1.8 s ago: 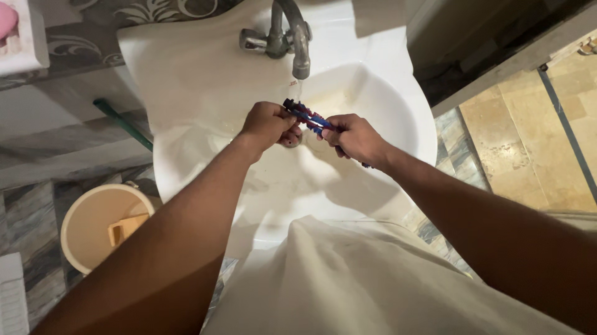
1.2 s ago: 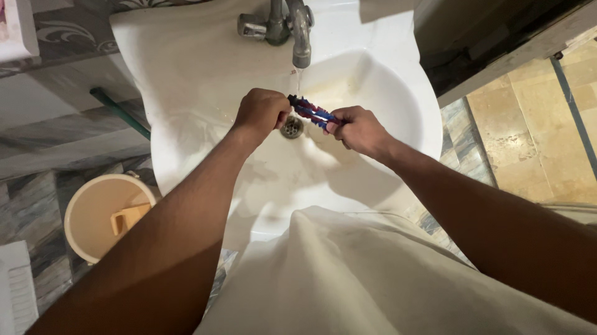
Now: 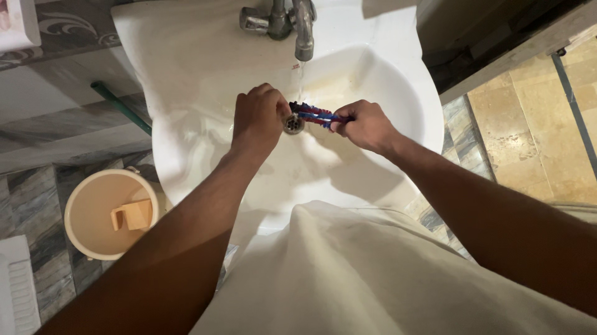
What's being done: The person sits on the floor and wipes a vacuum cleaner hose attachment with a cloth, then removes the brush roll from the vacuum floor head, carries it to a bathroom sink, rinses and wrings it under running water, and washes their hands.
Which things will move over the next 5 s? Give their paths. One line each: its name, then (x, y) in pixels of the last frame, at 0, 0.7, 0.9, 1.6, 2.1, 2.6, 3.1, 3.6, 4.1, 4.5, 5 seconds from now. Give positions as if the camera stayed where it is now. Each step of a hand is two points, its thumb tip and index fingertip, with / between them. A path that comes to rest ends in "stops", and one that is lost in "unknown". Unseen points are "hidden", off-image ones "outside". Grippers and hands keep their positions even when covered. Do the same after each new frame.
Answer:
blue and red vacuum brush roll: (334, 118) (330, 128) (331, 129) (338, 134) (348, 118) (391, 122) (352, 123) (351, 127) (349, 131) (350, 135) (347, 148)
left hand: (281, 112)/(284, 116) (283, 109)/(286, 109) (281, 114)/(284, 116) (292, 120)/(293, 125) (275, 152)/(280, 150) (246, 160)/(248, 159) (303, 90)/(297, 82) (313, 94)/(313, 106) (304, 110)/(305, 114) (301, 103)/(301, 107) (303, 105)/(301, 109)
right hand: (332, 126)/(332, 126) (329, 135)/(328, 141) (331, 133)/(329, 140) (339, 136)/(337, 146) (346, 113)/(344, 125) (387, 113)/(379, 121) (346, 120)/(344, 126) (344, 123)/(340, 130) (344, 128)/(337, 136) (343, 128)/(338, 137) (339, 140)/(338, 148)

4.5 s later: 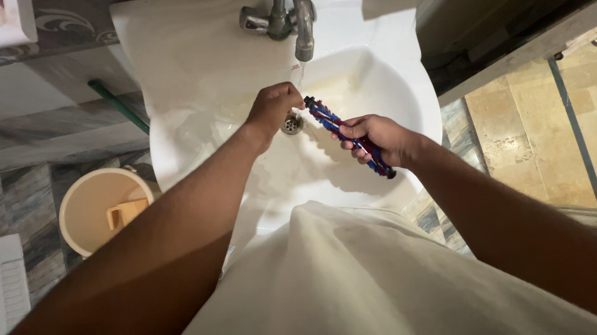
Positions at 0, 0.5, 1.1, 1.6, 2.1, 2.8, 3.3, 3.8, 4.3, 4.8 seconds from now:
blue and red vacuum brush roll: (348, 136) (345, 149) (376, 129) (342, 124) (338, 122) (346, 99) (338, 121) (292, 170) (294, 188) (291, 188)
left hand: (300, 104)/(299, 107) (302, 105)/(300, 109) (250, 148)/(252, 146) (296, 114)/(294, 110) (292, 99)/(293, 100) (254, 139)/(254, 142) (304, 107)/(301, 106) (267, 159)/(268, 164) (266, 177)/(268, 181) (264, 176)/(265, 180)
right hand: (341, 129)/(337, 138) (338, 141)/(336, 149) (365, 123)/(364, 135) (336, 130)/(329, 130) (333, 124)/(328, 128) (341, 96)/(333, 108) (334, 122)/(327, 127) (305, 55)/(292, 74) (300, 41)/(293, 43) (312, 64)/(298, 70)

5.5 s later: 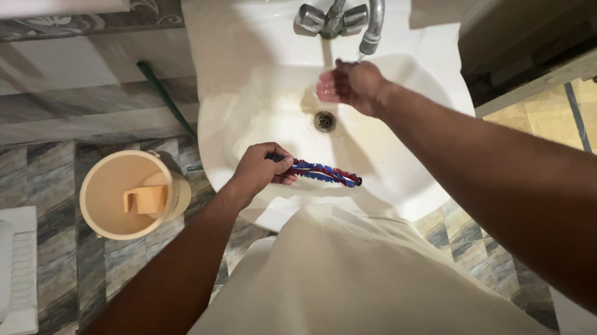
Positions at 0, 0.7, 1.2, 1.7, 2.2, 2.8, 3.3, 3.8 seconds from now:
blue and red vacuum brush roll: (315, 171) (317, 166) (319, 164) (319, 163) (318, 162) (307, 141) (302, 150) (305, 146)
left hand: (290, 159)/(290, 162) (292, 155)/(292, 158) (295, 153)/(296, 156) (293, 152)/(294, 156) (294, 150)/(294, 154) (295, 135)/(291, 138) (289, 141)/(284, 146) (289, 137)/(284, 142)
right hand: (338, 60)/(324, 78) (346, 50)/(327, 69) (327, 63)/(321, 88) (327, 62)/(321, 83) (333, 60)/(324, 80) (347, 103)/(350, 115) (337, 45)/(332, 54) (348, 100)/(358, 114)

